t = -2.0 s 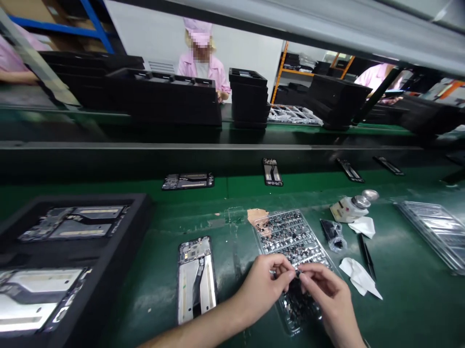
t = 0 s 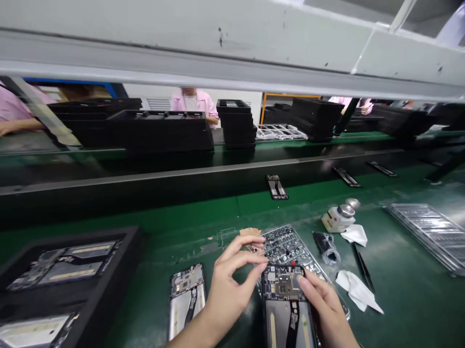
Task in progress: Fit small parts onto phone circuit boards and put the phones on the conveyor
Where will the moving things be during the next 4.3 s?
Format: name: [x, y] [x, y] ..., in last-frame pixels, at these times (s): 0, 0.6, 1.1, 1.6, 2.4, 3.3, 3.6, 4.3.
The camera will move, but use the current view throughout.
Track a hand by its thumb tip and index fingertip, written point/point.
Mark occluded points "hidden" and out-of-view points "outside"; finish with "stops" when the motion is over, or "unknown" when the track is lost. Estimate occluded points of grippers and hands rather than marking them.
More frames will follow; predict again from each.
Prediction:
phone with exposed circuit board: [288, 311] [288, 312] [290, 312] [288, 310] [283, 325] [278, 299] [278, 296] [243, 217]
left hand: [262, 261]/[269, 266] [268, 299]/[280, 286] [279, 306]/[279, 294] [287, 288]/[281, 277] [284, 293]/[278, 300] [261, 300]/[296, 307] [264, 301]/[305, 328] [230, 222]/[230, 213]
right hand: [301, 279]/[292, 271] [295, 287]/[285, 275] [297, 289]/[295, 277] [295, 279]/[287, 278] [288, 290]/[297, 312] [310, 282]/[308, 292] [308, 281]/[306, 294] [307, 267]/[302, 268]

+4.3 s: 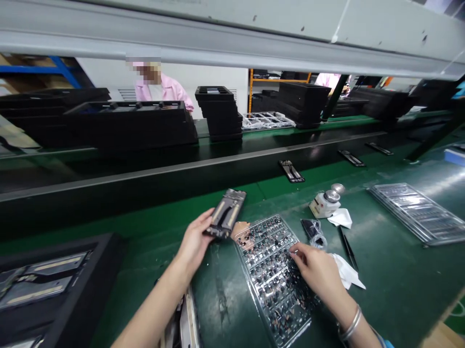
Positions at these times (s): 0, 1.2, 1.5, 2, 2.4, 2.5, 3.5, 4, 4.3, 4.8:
phone with exposed circuit board: [226, 213] [202, 195] stops
small black phone part: hidden [267, 275] [269, 274] [267, 282] [269, 284] [269, 284] [273, 287] [276, 284] [272, 283] [245, 249]
left hand: [215, 218]/[216, 208] [267, 266]/[265, 279] [267, 276]/[267, 287] [269, 283]/[271, 294] [269, 287]/[272, 300] [269, 287]/[272, 301] [275, 282]/[272, 294] [274, 281]/[271, 291] [272, 277]/[269, 288] [244, 246]/[245, 253]
right hand: [295, 254]/[291, 255] [277, 280]/[269, 278] [273, 277]/[275, 285] [293, 262]/[290, 267] [330, 246]/[330, 245] [327, 247]/[326, 246] [282, 291]/[277, 288] [281, 282]/[280, 283] [281, 288]/[276, 286] [269, 282]/[257, 260]

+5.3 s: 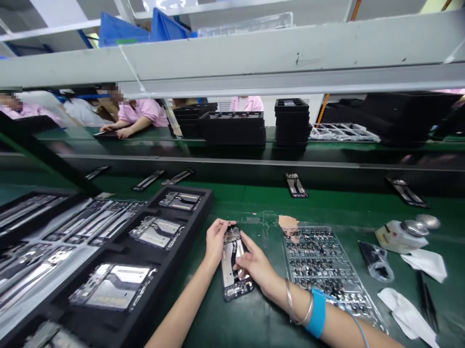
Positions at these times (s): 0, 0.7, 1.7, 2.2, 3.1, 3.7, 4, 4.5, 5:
phone with exposed circuit board: [234, 262] [311, 302] [327, 316] [328, 316] [326, 321] [329, 323] [329, 320] [327, 312] [316, 321]
black tweezers: [428, 303] [428, 303] [444, 312] [398, 330] [385, 331] [460, 300] [442, 293] [424, 300] [424, 300]
small black phone part: [298, 248] [307, 274] [326, 304] [326, 307] [324, 309] [326, 309] [326, 305] [324, 296] hidden
left hand: [227, 223]/[228, 228] [313, 275]/[301, 281] [326, 297]/[315, 311] [326, 300]/[317, 314] [323, 304]/[317, 317] [326, 303]/[318, 317] [326, 297]/[316, 312] [321, 286]/[316, 301] [301, 274]/[312, 275]
right hand: [240, 258]/[241, 231] [337, 278]/[328, 268] [390, 297]/[398, 288] [348, 297]/[352, 286] [343, 301]/[341, 284] [424, 296]/[430, 291] [439, 302]/[447, 313] [337, 273]/[329, 275] [320, 276]/[315, 283]

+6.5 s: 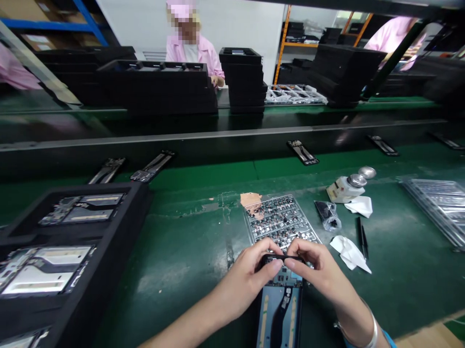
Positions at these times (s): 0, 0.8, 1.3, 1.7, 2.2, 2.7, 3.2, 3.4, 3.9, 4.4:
phone with exposed circuit board: [281, 301] [280, 297] [276, 294] [290, 265] [273, 275] [276, 271] [244, 180] [239, 162] [239, 158] [239, 158]
small black phone part: hidden hidden hidden hidden hidden hidden [300, 258] [298, 258] [289, 256] [286, 250]
left hand: [283, 262]/[283, 262] [280, 260]/[279, 259] [284, 263]/[280, 243] [292, 298]/[296, 239] [256, 261]/[288, 270] [263, 243]/[305, 292] [243, 181]/[239, 177] [235, 159]/[236, 158] [288, 260]/[284, 261] [285, 249]/[278, 262]
right hand: [284, 259]/[292, 267] [285, 256]/[291, 264] [287, 251]/[295, 262] [321, 236]/[308, 223] [306, 250]/[302, 252] [312, 240]/[306, 241] [304, 259]/[304, 264] [305, 262]/[305, 268] [288, 252]/[291, 258] [289, 251]/[288, 253]

